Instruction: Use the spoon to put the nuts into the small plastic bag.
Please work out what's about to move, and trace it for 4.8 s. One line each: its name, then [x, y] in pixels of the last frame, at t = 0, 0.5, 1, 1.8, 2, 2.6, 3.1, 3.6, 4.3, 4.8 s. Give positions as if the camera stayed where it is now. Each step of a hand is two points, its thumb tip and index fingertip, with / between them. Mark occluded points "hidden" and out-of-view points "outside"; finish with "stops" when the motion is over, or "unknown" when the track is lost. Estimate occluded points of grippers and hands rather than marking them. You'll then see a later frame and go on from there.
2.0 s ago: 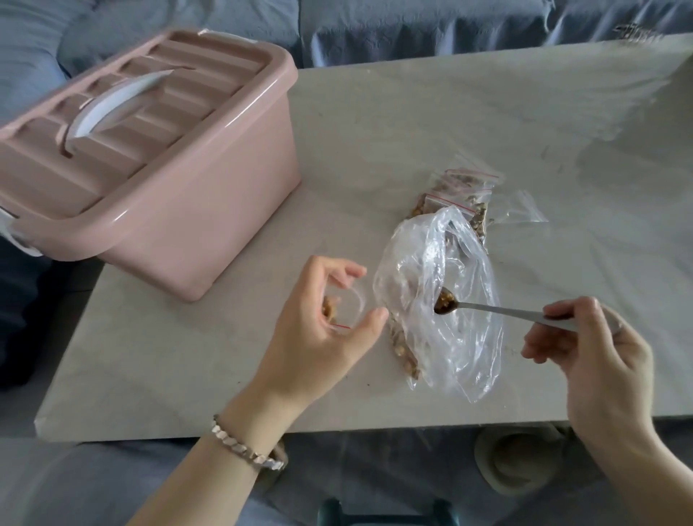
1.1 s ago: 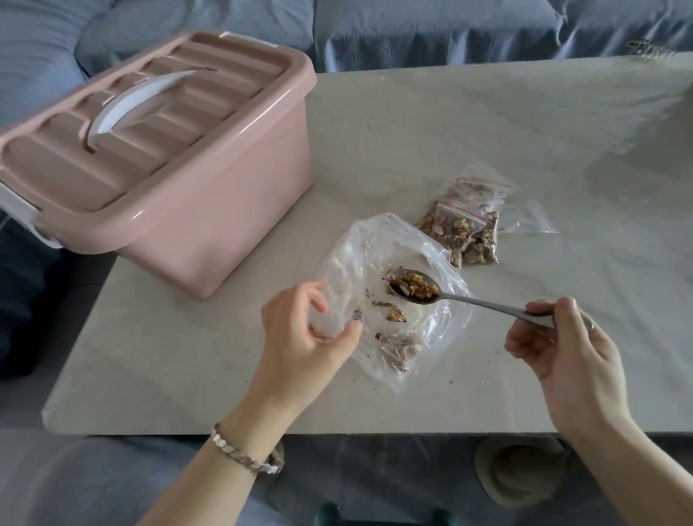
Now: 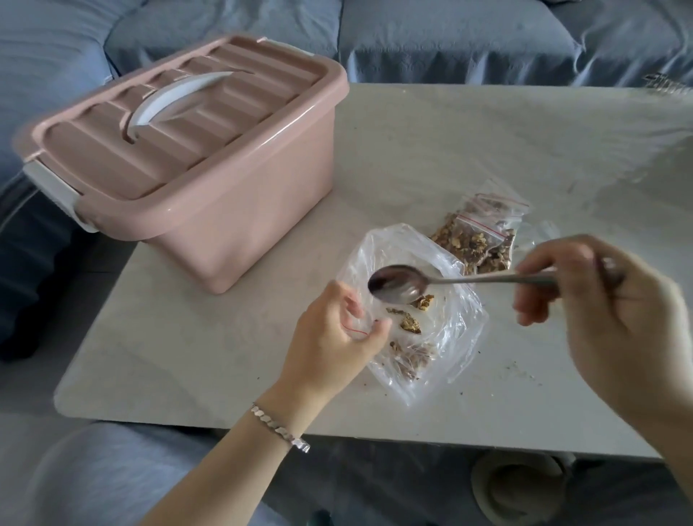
metal spoon: [482, 279] [516, 290] [540, 272] [451, 229] [480, 224] [480, 223] [470, 266] [460, 283] [452, 310] [449, 312]
large clear plastic bag of nuts: [414, 312] [419, 312] [448, 272] [400, 264] [412, 258] [420, 253] [418, 272] [426, 288] [419, 312] [413, 310]
small zip bag with red seal: [357, 325] [349, 283] [374, 224] [339, 232] [346, 223] [337, 227] [353, 255] [365, 298] [349, 297] [342, 299]
left hand: [391, 319]/[362, 309] [397, 261]/[376, 246] [402, 227]/[386, 219] [369, 224]/[340, 225] [367, 217]/[348, 212] [363, 218]/[344, 219] [367, 242]/[352, 243] [393, 272]/[373, 265] [368, 281]/[353, 273] [360, 286]/[348, 279]
right hand: [557, 239]/[514, 277] [588, 245]/[555, 284] [620, 241]/[580, 275] [511, 230]/[483, 235] [548, 219]/[509, 235] [539, 225]/[509, 236] [506, 259]/[486, 278] [496, 287]/[474, 292] [513, 309]/[488, 319] [505, 311]/[480, 321]

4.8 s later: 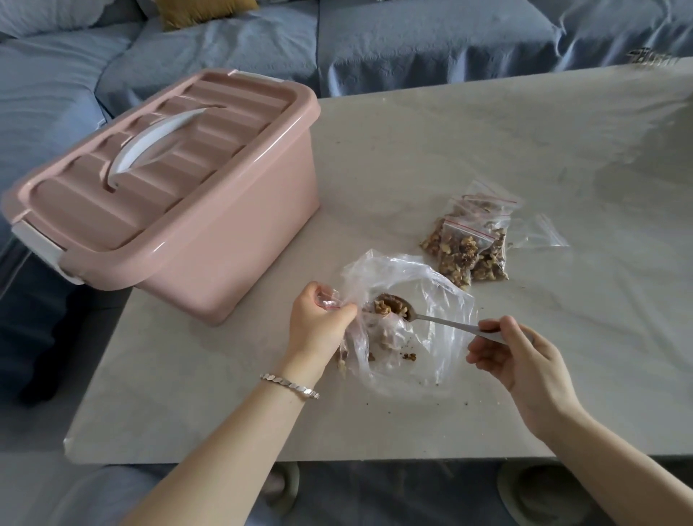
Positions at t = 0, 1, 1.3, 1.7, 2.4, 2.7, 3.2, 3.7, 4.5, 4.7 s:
metal spoon: [444, 322] [448, 306] [397, 324] [408, 322] [439, 327] [455, 308] [433, 329] [485, 320] [463, 298] [468, 318]
large clear plastic bag of nuts: [406, 325] [402, 340] [402, 340] [402, 340] [402, 340] [406, 344] [404, 340] [427, 331] stops
small zip bag with red seal: [336, 320] [354, 349] [356, 351] [349, 352] [349, 345] [345, 351] [352, 351] [325, 335] [330, 346] [321, 341]
left hand: [353, 305]/[339, 300] [401, 352]/[359, 327] [391, 353]/[356, 325] [378, 338]/[351, 324] [377, 334]/[351, 322] [370, 315]/[349, 305] [380, 314]/[359, 312] [349, 323]/[327, 307] [366, 339]/[341, 318] [363, 331]/[332, 316]
right hand: [500, 316]/[476, 329] [525, 240]/[500, 288] [445, 277]/[430, 316] [465, 293]/[441, 320] [489, 294]/[468, 319] [504, 293]/[480, 316] [488, 319]/[459, 331] [566, 291]/[532, 317] [537, 261]/[496, 293] [526, 300]/[500, 316]

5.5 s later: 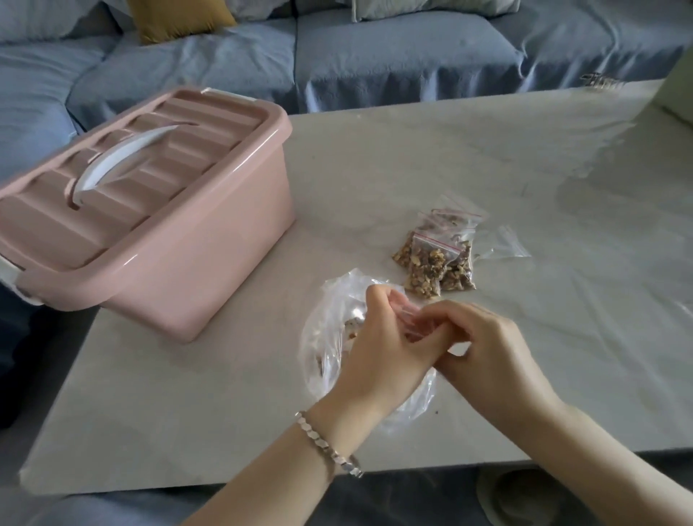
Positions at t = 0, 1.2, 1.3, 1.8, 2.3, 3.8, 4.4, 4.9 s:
small zip bag with red seal: [412, 322] [472, 286] stops
small zip bag with red seal: [501, 243] [499, 244] [514, 228] [411, 321] [396, 382] [399, 375] [403, 362] [385, 355]
left hand: [467, 325]/[414, 303] [331, 321]/[313, 289] [332, 318]/[316, 281] [422, 312]/[421, 307] [405, 366]/[395, 366] [391, 353]/[398, 384] [410, 384]/[389, 326] [401, 369]/[383, 321]
right hand: [416, 356]/[404, 323] [518, 252]/[521, 243] [532, 242]/[533, 232] [423, 334]/[408, 323] [388, 363]/[375, 361] [392, 368]/[384, 357] [392, 348]/[391, 333] [403, 348]/[371, 344]

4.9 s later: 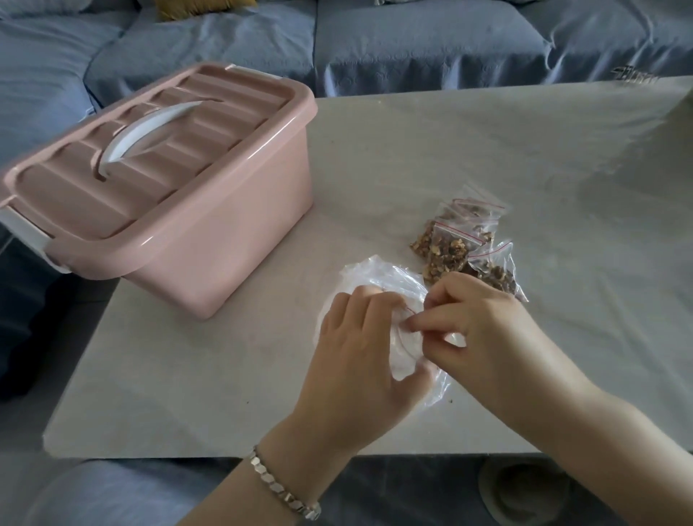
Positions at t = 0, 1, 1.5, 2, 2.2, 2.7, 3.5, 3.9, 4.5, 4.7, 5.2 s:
metal spoon: [444, 335] [428, 333] [443, 322] [451, 307] [459, 281] [462, 284] [466, 287] [544, 284] [545, 298] [535, 304] [519, 306]
large clear plastic bag of nuts: [388, 309] [388, 309] [390, 319] [382, 322] [373, 318] [353, 304] [343, 318] [390, 285] [390, 280] [380, 296] [381, 289]
small zip bag with red seal: [409, 342] [340, 363] [330, 340] [297, 305] [290, 278] [279, 283] [270, 320] [308, 296] [296, 263] [300, 278] [289, 301]
left hand: [425, 356]/[407, 307] [367, 359]/[346, 361] [361, 322]/[342, 314] [340, 304]/[322, 286] [329, 285]/[311, 269] [321, 288]/[304, 268] [300, 322]/[284, 307] [337, 307]/[322, 286] [324, 270]/[317, 260] [333, 277]/[304, 288] [336, 310]/[311, 291]
right hand: [427, 336]/[395, 330] [464, 368]/[474, 366] [479, 350]/[471, 351] [483, 289]/[476, 290] [488, 249]/[467, 259] [412, 132]/[398, 148] [390, 252]/[401, 254] [457, 205]/[474, 213] [461, 218]/[472, 221] [455, 241]/[469, 239] [461, 246]/[474, 255]

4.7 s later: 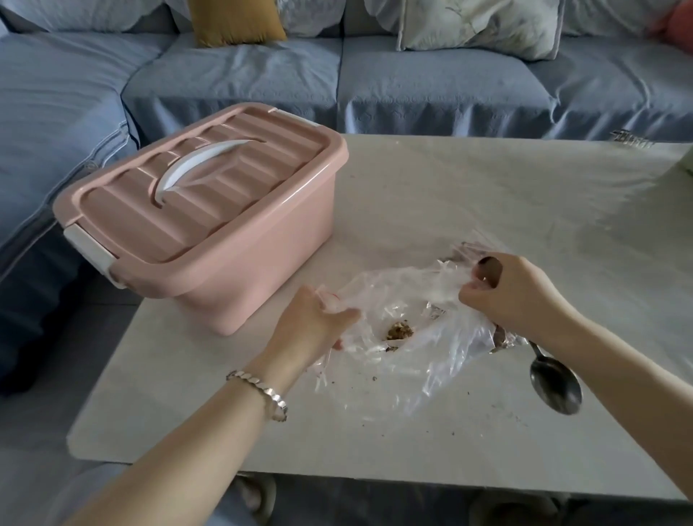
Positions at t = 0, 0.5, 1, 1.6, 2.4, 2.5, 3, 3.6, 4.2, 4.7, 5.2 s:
metal spoon: [536, 350] [521, 351] [567, 360] [555, 366] [489, 301] [480, 302] [453, 344] [446, 362] [461, 313] [438, 337] [415, 348]
large clear plastic bag of nuts: [403, 334] [403, 327] [402, 304] [401, 317] [428, 309] [421, 312] [423, 348] [409, 367] [392, 339] [387, 375] [382, 363]
small zip bag with red seal: [327, 309] [316, 329] [333, 266] [322, 304] [351, 294] [344, 286] [351, 319] [342, 318] [340, 339] [358, 358] [341, 351]
left hand: [355, 309]/[332, 319] [358, 340]/[336, 322] [312, 283]/[327, 278] [330, 311]/[312, 300] [390, 330]/[383, 321] [390, 324]/[374, 318] [388, 334]/[366, 335] [361, 332]/[345, 326] [374, 347]/[340, 342] [358, 340]/[358, 351] [336, 340]/[346, 349]
right hand: [467, 287]/[481, 288] [471, 290]/[482, 300] [477, 298]/[496, 295] [470, 303]/[491, 309] [526, 267]/[512, 308] [490, 285]/[490, 310] [474, 334]/[461, 346] [469, 362]/[444, 359] [483, 306]/[470, 306] [458, 334]/[447, 331] [433, 355]/[418, 352]

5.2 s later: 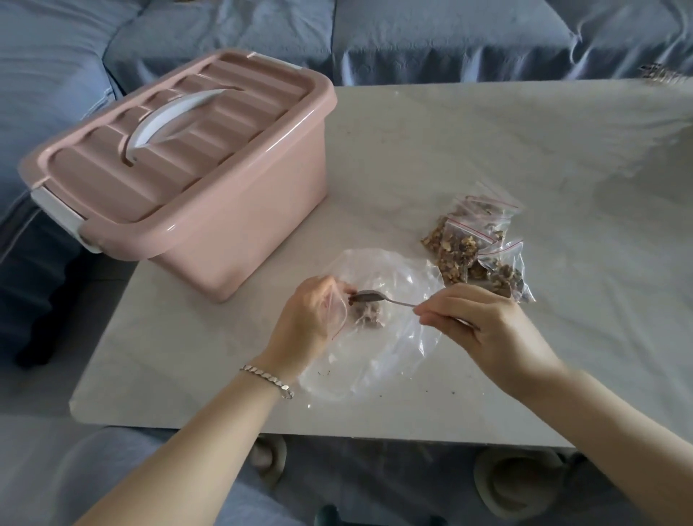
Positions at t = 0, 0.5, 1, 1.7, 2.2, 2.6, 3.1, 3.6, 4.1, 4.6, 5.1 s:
metal spoon: [407, 305] [437, 316] [449, 315] [406, 307] [449, 318] [432, 323] [431, 335] [426, 342] [419, 333] [417, 324] [429, 324]
large clear plastic bag of nuts: [377, 323] [388, 324] [389, 319] [370, 308] [377, 319] [377, 319] [393, 313] [386, 327] [374, 326] [372, 320] [375, 307]
small zip bag with red seal: [334, 312] [347, 295] [347, 322] [331, 310] [333, 324] [320, 320] [335, 304] [340, 319] [326, 310] [329, 300] [332, 292]
left hand: [329, 301]/[338, 310] [348, 302]/[334, 298] [339, 311]/[353, 315] [335, 298]/[343, 300] [327, 305]/[325, 309] [343, 326]/[310, 332] [355, 319]/[343, 309] [366, 323]/[331, 320] [338, 318]/[314, 299] [328, 310]/[324, 298] [329, 297]/[322, 283]
right hand: [425, 310]/[412, 309] [471, 323]/[451, 323] [468, 316]/[462, 318] [426, 313]/[414, 309] [483, 322]/[460, 312] [468, 322]/[445, 320] [460, 336]/[440, 336] [463, 336]/[439, 339] [454, 333]/[435, 333] [444, 314]/[427, 320] [469, 313]/[446, 320]

